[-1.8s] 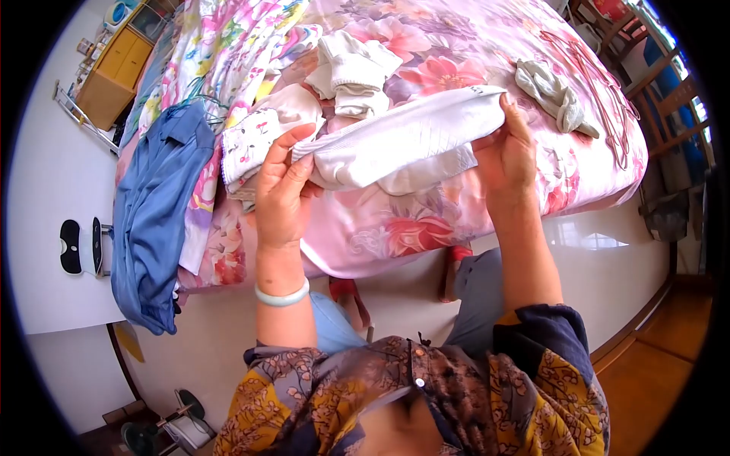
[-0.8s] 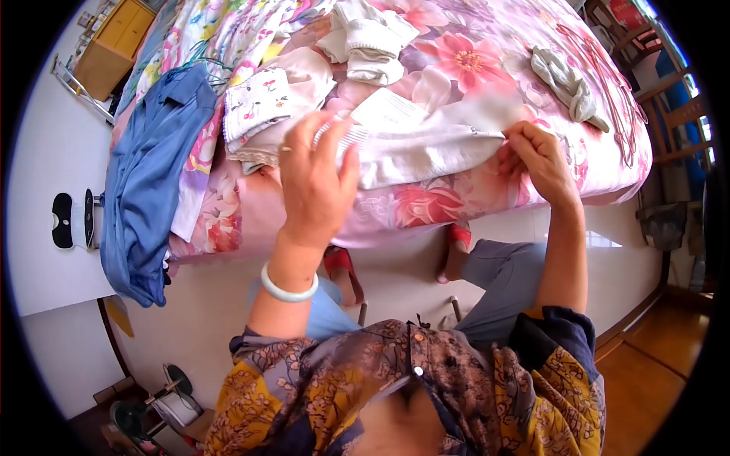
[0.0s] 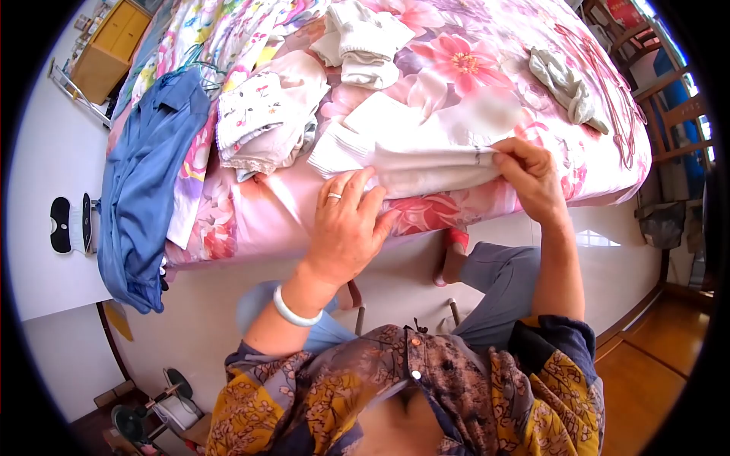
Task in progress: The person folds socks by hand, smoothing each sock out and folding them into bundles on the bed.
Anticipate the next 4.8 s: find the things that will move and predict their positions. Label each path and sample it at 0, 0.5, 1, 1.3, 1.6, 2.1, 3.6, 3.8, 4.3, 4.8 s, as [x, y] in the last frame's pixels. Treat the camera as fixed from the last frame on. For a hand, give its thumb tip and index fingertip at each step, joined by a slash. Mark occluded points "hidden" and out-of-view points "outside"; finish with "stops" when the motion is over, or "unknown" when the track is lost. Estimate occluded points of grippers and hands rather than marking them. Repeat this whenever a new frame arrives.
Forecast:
white sock: [413, 169] [414, 163] [417, 168] [443, 183] [467, 193] [441, 128] [434, 126] [440, 122] [434, 122] [441, 126]
left hand: [390, 213]/[381, 190] [402, 222]/[397, 188] [360, 164]/[344, 133] [386, 202]/[393, 178] [411, 235]/[420, 189] [381, 131]/[363, 90] [392, 155]/[396, 145] [384, 151]/[389, 135] [368, 134]/[373, 121] [403, 137]/[398, 119]
right hand: [500, 158]/[494, 156] [498, 136]/[494, 137] [487, 151]/[491, 129] [524, 126]/[524, 111] [526, 126]/[524, 114] [514, 103]/[512, 91] [498, 107]/[504, 95] [421, 158]/[423, 143] [415, 159]/[418, 159] [488, 120]/[480, 108]

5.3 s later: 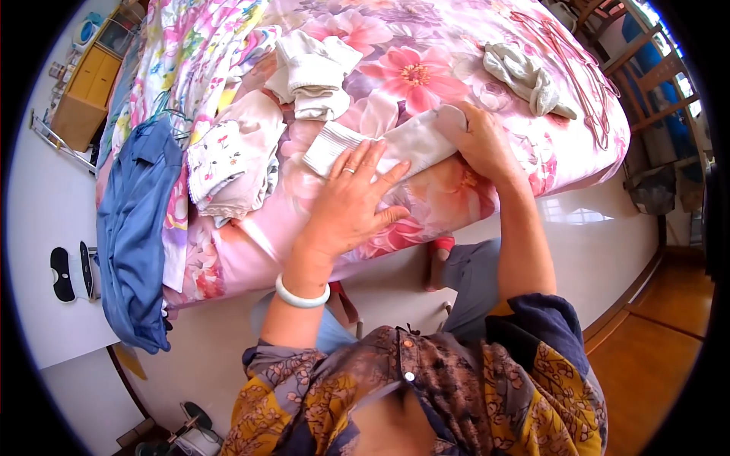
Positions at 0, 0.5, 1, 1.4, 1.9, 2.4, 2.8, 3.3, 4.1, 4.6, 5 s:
white sock: [397, 148] [398, 146] [398, 137] [347, 139] [368, 157] [359, 162] [345, 145] [338, 148] [353, 151] [372, 149] [377, 149]
left hand: [406, 211]/[405, 161] [414, 219]/[409, 161] [430, 180]/[410, 131] [363, 121]/[400, 127] [363, 157]/[349, 129] [348, 163]/[328, 131] [391, 195]/[361, 147] [361, 165]/[343, 143] [346, 157]/[348, 153] [370, 167]/[378, 156] [376, 172]/[376, 155]
right hand: [443, 121]/[450, 110] [457, 114]/[457, 111] [450, 116]/[450, 102] [396, 143]/[394, 114] [409, 137]/[406, 123] [382, 161]/[392, 127] [382, 161]/[389, 126] [380, 154]/[367, 124] [393, 154]/[383, 145] [389, 156]/[375, 151] [389, 154]/[375, 148]

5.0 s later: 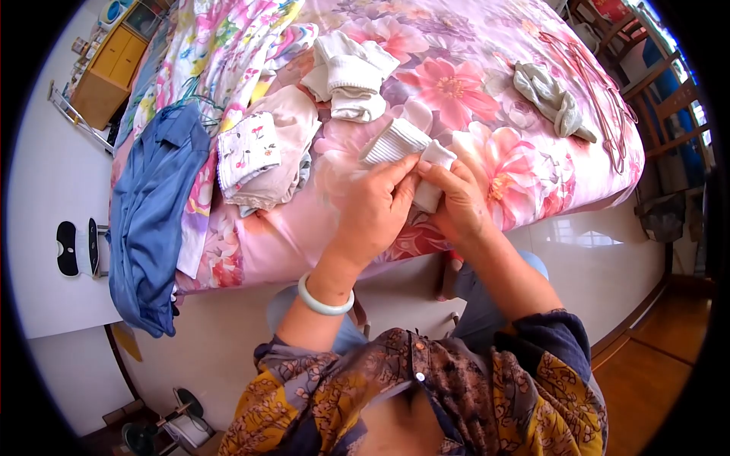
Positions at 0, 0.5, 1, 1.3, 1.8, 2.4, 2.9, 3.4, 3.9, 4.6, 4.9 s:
white sock: [415, 155] [406, 182] [408, 166] [416, 152] [410, 144] [407, 166] [417, 162] [401, 152] [413, 168] [401, 172] [406, 169]
left hand: [413, 177]/[413, 161] [384, 169]/[388, 150] [401, 170]/[389, 160] [418, 183]/[404, 155] [427, 184]/[402, 151] [403, 175]/[403, 147] [421, 181]/[412, 149] [418, 178]/[396, 140] [400, 174]/[397, 154] [373, 170]/[363, 146] [373, 173]/[365, 147]
right hand: [427, 161]/[413, 154] [424, 183]/[406, 157] [411, 173]/[422, 165] [423, 164]/[432, 142] [434, 158]/[419, 117] [445, 141]/[419, 136] [412, 156]/[425, 151] [416, 156]/[417, 132] [433, 153]/[418, 150] [424, 195]/[428, 154] [435, 162]/[440, 135]

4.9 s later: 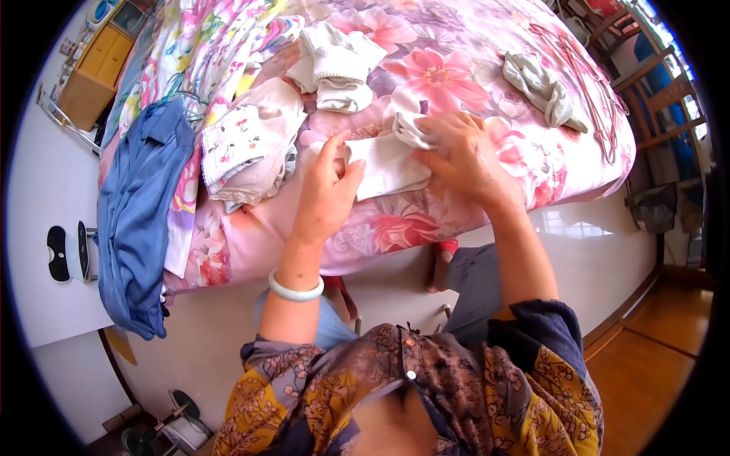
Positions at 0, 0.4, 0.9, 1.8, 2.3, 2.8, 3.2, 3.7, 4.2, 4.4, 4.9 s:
white sock: [394, 160] [404, 167] [415, 162] [395, 166] [380, 170] [377, 169] [406, 178] [437, 172] [429, 179] [410, 169] [412, 173]
left hand: [360, 164]/[352, 138] [329, 169]/[323, 141] [408, 188]/[421, 172] [445, 159]/[448, 140] [433, 146]/[440, 139] [434, 151]/[440, 135] [437, 162]/[442, 138] [448, 138]/[446, 121] [418, 165]/[423, 149] [402, 160]/[408, 147] [372, 141]/[389, 133]
right hand: [423, 152]/[429, 124] [471, 131]/[470, 120] [462, 126]/[464, 120] [466, 133]/[469, 113] [463, 153]/[445, 131] [446, 157]/[454, 152] [453, 158]/[452, 145] [455, 152]/[438, 145] [447, 147]/[431, 138] [443, 130]/[418, 134] [429, 158]/[421, 147]

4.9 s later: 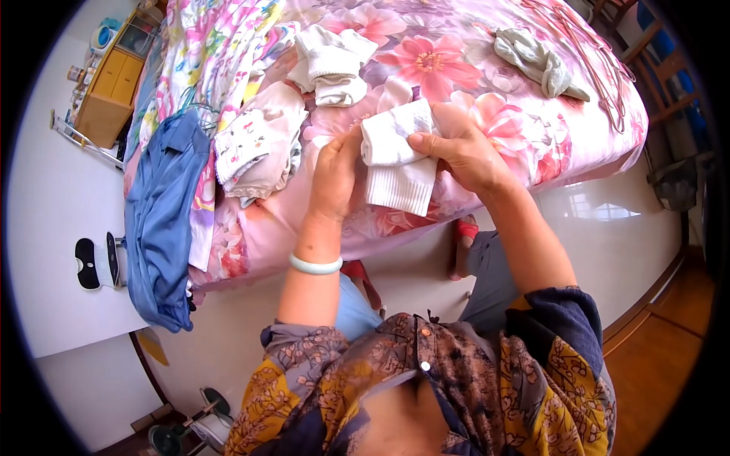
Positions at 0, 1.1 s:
left hand: [358, 128]/[377, 119] [395, 153]/[394, 127]

